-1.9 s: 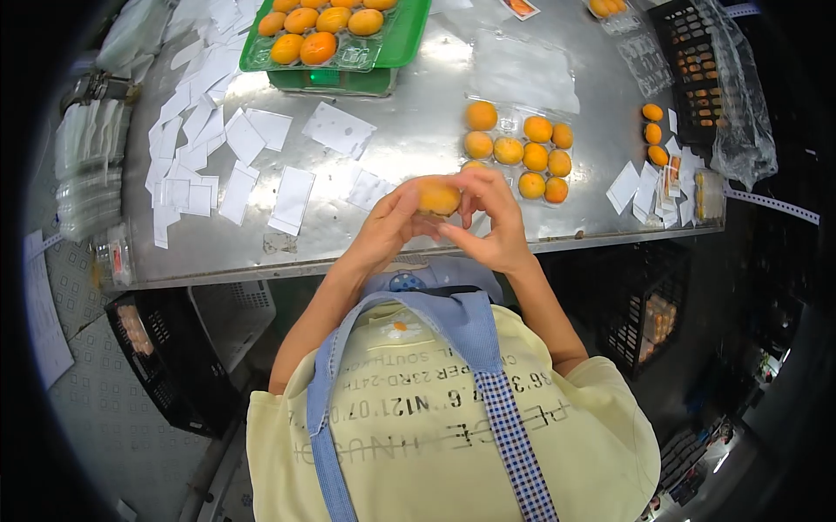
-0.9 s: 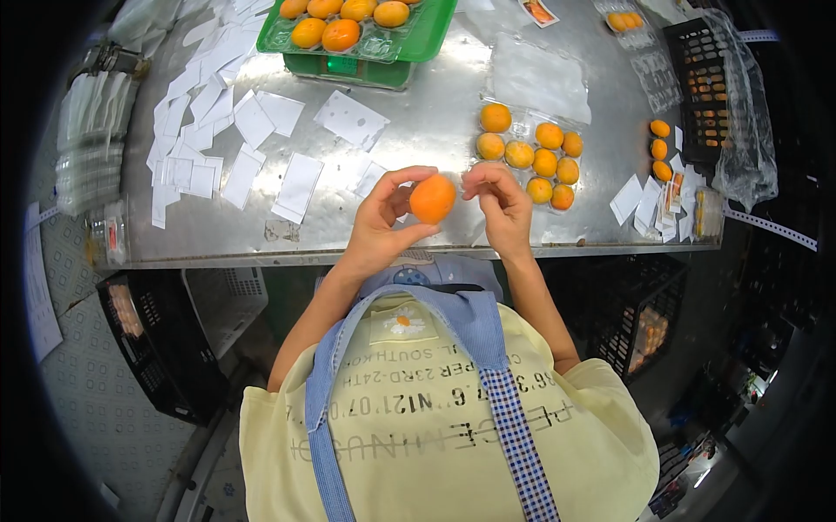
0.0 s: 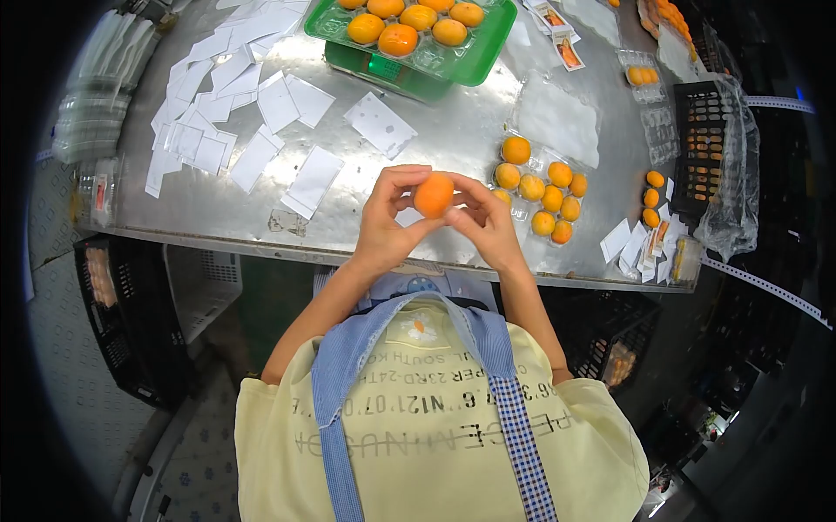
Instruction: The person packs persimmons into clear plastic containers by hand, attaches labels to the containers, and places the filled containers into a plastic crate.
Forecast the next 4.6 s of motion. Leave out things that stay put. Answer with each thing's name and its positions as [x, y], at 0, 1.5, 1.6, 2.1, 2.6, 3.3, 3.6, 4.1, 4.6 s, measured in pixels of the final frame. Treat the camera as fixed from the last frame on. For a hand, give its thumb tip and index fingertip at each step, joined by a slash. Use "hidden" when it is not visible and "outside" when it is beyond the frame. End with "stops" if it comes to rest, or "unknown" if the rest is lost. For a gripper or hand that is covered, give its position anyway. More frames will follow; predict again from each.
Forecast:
deep orange persimmon: [434, 196] [435, 53] stops
left hand: [442, 220]/[427, 177] [364, 201]/[366, 189] [361, 200]/[364, 190] [358, 208]/[361, 202] [358, 206]/[364, 199] [376, 215]/[379, 210] [374, 207]/[380, 202] [383, 218]/[387, 211] [386, 223]/[394, 216]
right hand: [443, 216]/[445, 177] [431, 66]/[435, 36] [433, 67]/[438, 36] [461, 82]/[459, 68] [455, 95]/[454, 85] [519, 154]/[517, 145] [541, 167]/[539, 159] [549, 175]/[548, 167] [580, 187]/[579, 178]

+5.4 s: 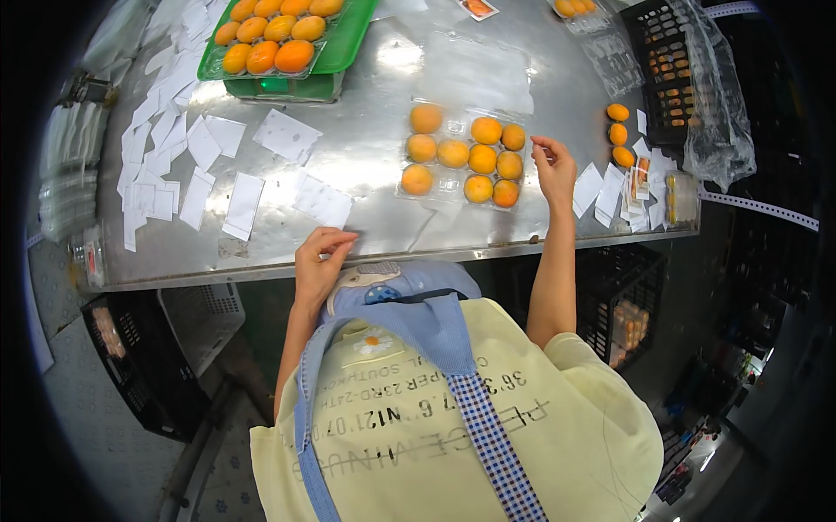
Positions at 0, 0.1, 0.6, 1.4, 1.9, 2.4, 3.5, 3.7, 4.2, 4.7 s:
yellow-orange persimmon: [478, 188] [478, 188] [475, 189] [314, 233] [265, 228] [246, 214] [214, 63] stops
left hand: [349, 244]/[353, 236] [355, 244]/[358, 236] [375, 242]/[377, 234] [309, 262]/[291, 213] [252, 251]/[230, 220] [222, 241]/[221, 196] [216, 214]/[224, 203] [220, 217]/[226, 212] [240, 225]/[244, 219] [174, 99]/[178, 87]
right hand: [537, 147]/[534, 139] [539, 149]/[537, 141] [484, 203]/[484, 179] [324, 253]/[322, 204] [244, 238]/[252, 210] [237, 235]/[221, 196] [189, 76]/[201, 47] [208, 59]/[215, 43] [283, 77]/[288, 67] outside

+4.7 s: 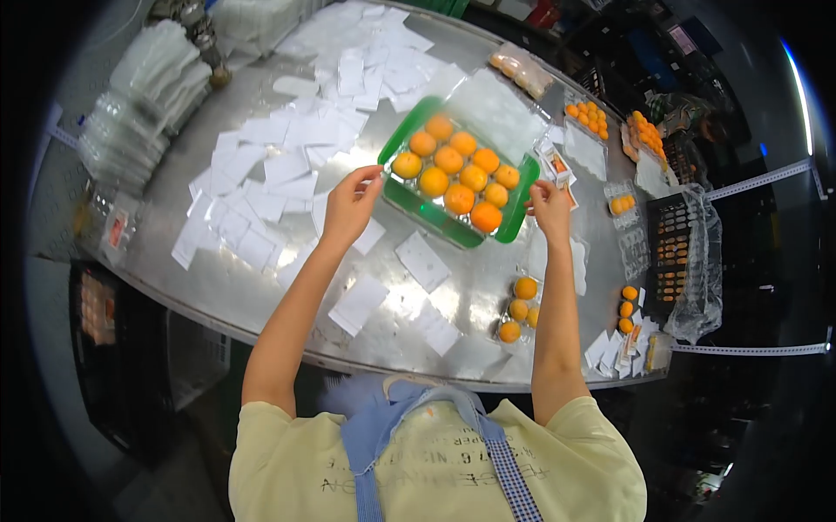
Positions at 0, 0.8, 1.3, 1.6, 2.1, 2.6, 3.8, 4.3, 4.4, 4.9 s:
clear plastic clamshell container: [460, 168] [467, 169] [338, 234] [305, 280] [312, 278] stops
deep orange persimmon: [486, 217] [492, 222] [403, 274] [354, 305] hidden hidden [356, 301] stops
yellow-orange persimmon: [406, 166] [410, 173] [283, 279] [272, 314] stops
orange persimmon: [458, 198] [464, 208] [362, 277] [326, 308] [323, 309] [321, 318] [296, 319] [306, 318] [311, 317] [322, 324]
yellow-orange persimmon: [473, 177] [478, 180] [358, 235] [316, 279] stops
left hand: [380, 183]/[381, 170] [409, 140]/[404, 143] [263, 246]/[264, 245] [252, 293]/[252, 291] [256, 290]/[250, 274] [307, 336]/[305, 305] [277, 301]/[300, 303] [278, 305]/[303, 294] [292, 318]/[306, 294] [317, 342]/[315, 312]
right hand: [533, 188]/[535, 183] [534, 170]/[530, 165] [420, 182]/[412, 173] [354, 235]/[351, 229] [332, 320]/[322, 295] [320, 335]/[324, 304] [319, 327]/[320, 320] [327, 338]/[332, 320] [323, 338]/[329, 314] [318, 341]/[326, 313]

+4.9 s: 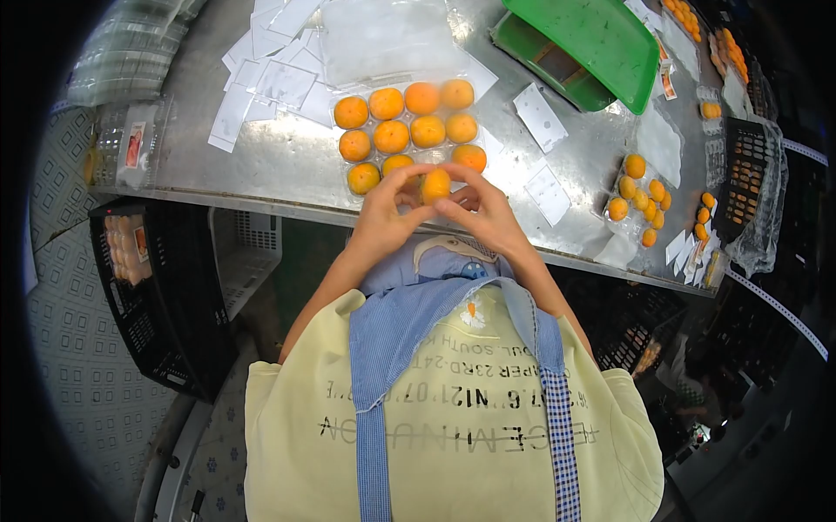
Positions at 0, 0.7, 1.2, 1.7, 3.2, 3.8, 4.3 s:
orange persimmon: [435, 187] [424, 198] [390, 201] [392, 189] [456, 176] [668, 232] [725, 235]
yellow-orange persimmon: [427, 130] [427, 130] [422, 132] [418, 157] [430, 130] stops
left hand: [437, 209]/[433, 170] [428, 217]/[427, 182] [394, 175]/[403, 166] [405, 169]/[407, 142] [428, 162]/[449, 152] [586, 223]/[584, 220] [597, 224]/[593, 219]
right hand: [439, 208]/[444, 172] [444, 187]/[455, 160] [424, 156]/[428, 117] [422, 176]/[419, 138] [464, 204]/[462, 152] [675, 238]/[666, 229] [735, 243]/[731, 235]

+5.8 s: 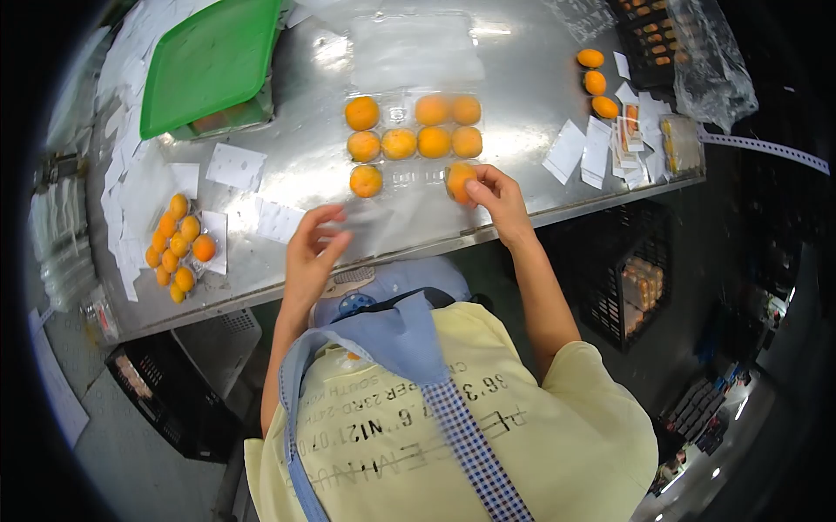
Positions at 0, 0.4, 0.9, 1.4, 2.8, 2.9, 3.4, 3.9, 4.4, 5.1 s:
clear plastic clamshell container: [174, 248] [174, 248] [174, 248] [174, 248] [174, 248] [174, 248] [174, 248] [194, 233] [188, 243] [202, 215]
deep orange persimmon: [204, 248] [204, 248] [204, 248] [204, 248] [204, 248] [204, 248] [204, 248] [204, 248] [204, 248] [218, 224]
yellow-orange persimmon: [178, 292] [178, 292] [178, 292] [178, 292] [178, 292] [178, 292] [178, 292] [178, 292] [178, 292] [186, 263]
orange persimmon: [462, 183] [397, 207] [357, 208] [373, 211] [185, 273] [185, 271] [188, 268] [189, 267] [189, 267] [202, 240]
left hand: [350, 239]/[343, 208] [398, 232]/[388, 180] [319, 195]/[371, 184] [331, 195]/[377, 206] [181, 317]/[170, 309] [175, 324]/[168, 317] [166, 306]/[164, 301] [155, 306]/[156, 300] [169, 296]/[165, 288] [190, 273]/[194, 270]
right hand: [462, 185]/[460, 176] [430, 192]/[417, 194] [423, 182]/[417, 181] [360, 225]/[351, 190] [182, 292]/[166, 273] [183, 287]/[167, 273] [180, 278]/[167, 263] [143, 153]/[161, 163] [188, 234]/[189, 207] [216, 217]/[227, 192]

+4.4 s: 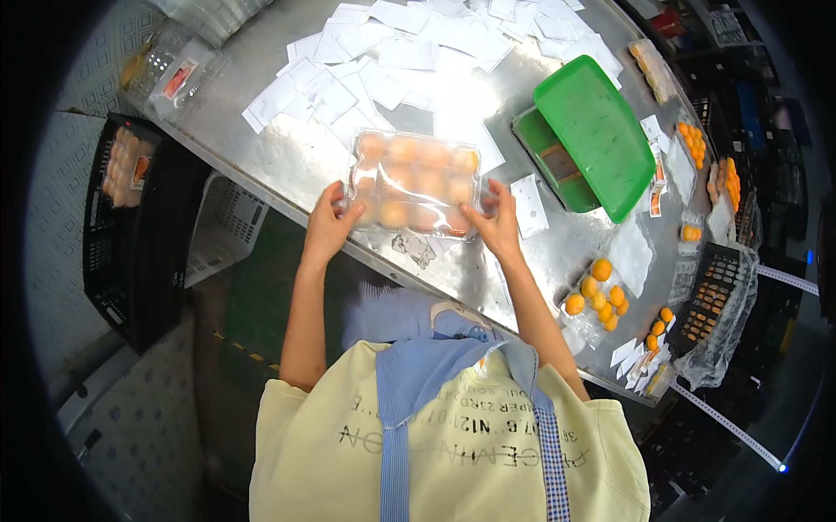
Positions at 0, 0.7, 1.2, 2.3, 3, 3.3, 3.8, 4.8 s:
clear plastic clamshell container: [414, 184] [449, 182] [448, 179] [452, 178] [452, 179] [453, 181] [453, 181] [449, 214]
deep orange persimmon: [458, 221] [489, 228] [489, 227] [497, 221] [496, 221] [499, 222] [499, 221] [491, 256]
yellow-orange persimmon: [362, 210] [405, 200] [402, 201] [407, 205] [407, 202] [409, 202] [406, 203] [402, 237]
orange persimmon: [425, 218] [467, 220] [465, 221] [471, 217] [470, 217] [472, 218] [472, 216] [464, 251]
left hand: [362, 206]/[344, 183] [415, 221]/[412, 219] [412, 218]/[414, 219] [419, 223]/[423, 223] [420, 221]/[421, 219] [414, 225]/[412, 221] [395, 187]/[394, 192] [395, 217]/[391, 223]
right hand: [468, 203]/[484, 184] [497, 224]/[506, 211] [497, 225]/[508, 213] [483, 233]/[477, 235] [479, 233]/[475, 233] [491, 240]/[484, 239] [514, 213]/[506, 218] [506, 248]/[504, 250]

